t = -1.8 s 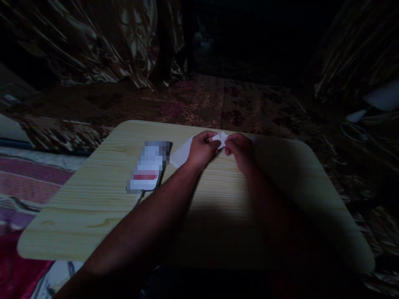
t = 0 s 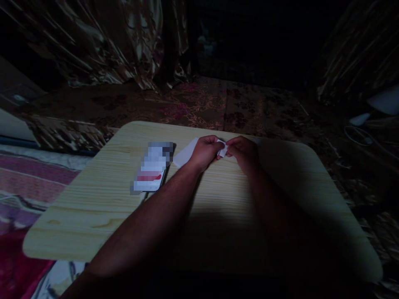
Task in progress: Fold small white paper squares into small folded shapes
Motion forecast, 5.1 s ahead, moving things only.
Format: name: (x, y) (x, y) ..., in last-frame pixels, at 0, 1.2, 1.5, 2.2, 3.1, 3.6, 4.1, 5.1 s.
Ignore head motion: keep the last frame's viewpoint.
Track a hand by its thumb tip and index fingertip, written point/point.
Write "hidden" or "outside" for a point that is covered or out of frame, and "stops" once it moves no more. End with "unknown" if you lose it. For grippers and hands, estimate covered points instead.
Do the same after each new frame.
small folded white paper: (223, 149) (224, 152) (225, 155) (227, 156) stops
left hand: (227, 145)/(221, 148) (227, 147)/(222, 150) (227, 150)/(223, 152) (228, 151)/(224, 153) (229, 154)/(226, 155) stops

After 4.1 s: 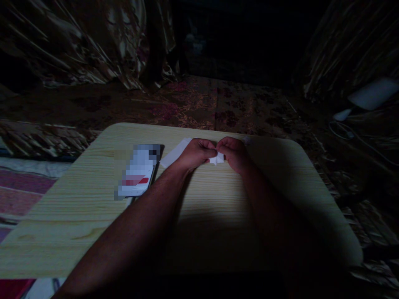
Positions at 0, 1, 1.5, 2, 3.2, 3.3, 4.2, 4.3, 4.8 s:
small folded white paper: (218, 157) (217, 157) (218, 158) (217, 153) (211, 140) stops
left hand: (218, 155)/(214, 155) (217, 155)/(213, 155) (218, 154)/(214, 155) (220, 152)/(216, 153) (218, 148)/(210, 136) stops
right hand: (216, 148)/(218, 148) (216, 148)/(217, 148) (216, 147)/(217, 148) (218, 145)/(219, 145) (216, 147)/(224, 142) stops

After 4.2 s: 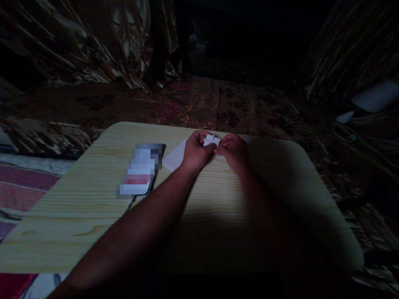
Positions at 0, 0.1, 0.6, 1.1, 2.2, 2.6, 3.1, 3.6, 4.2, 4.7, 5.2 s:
left hand: (219, 146)/(210, 135) (219, 146)/(211, 136) (220, 147)/(213, 137) (220, 146)/(214, 145) (219, 145)/(217, 146) (219, 145)/(215, 145) (221, 148)/(215, 148) (220, 146)/(213, 147) (222, 146)/(214, 147) (221, 148)/(216, 145) (221, 150)/(216, 140)

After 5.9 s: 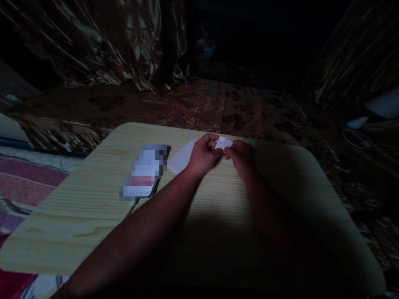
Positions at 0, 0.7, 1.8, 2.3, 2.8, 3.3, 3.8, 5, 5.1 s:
left hand: (226, 151)/(221, 142) (227, 152)/(222, 143) (225, 150)/(220, 140) (224, 149)/(220, 143) (224, 150)/(221, 142) (222, 147)/(217, 139) (223, 147)/(219, 140) (224, 150)/(220, 152) (224, 149)/(220, 152)
right hand: (226, 150)/(229, 154) (227, 150)/(226, 151) (227, 149)/(227, 153) (225, 151)/(225, 152) (227, 145)/(228, 145) (225, 148)/(228, 146) (225, 147)/(226, 148) stops

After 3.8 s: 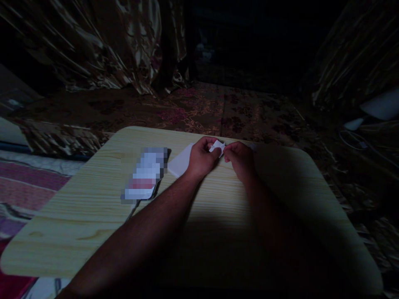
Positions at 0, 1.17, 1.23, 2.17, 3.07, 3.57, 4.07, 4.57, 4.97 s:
left hand: (222, 150)/(218, 143) (223, 152)/(219, 155) stops

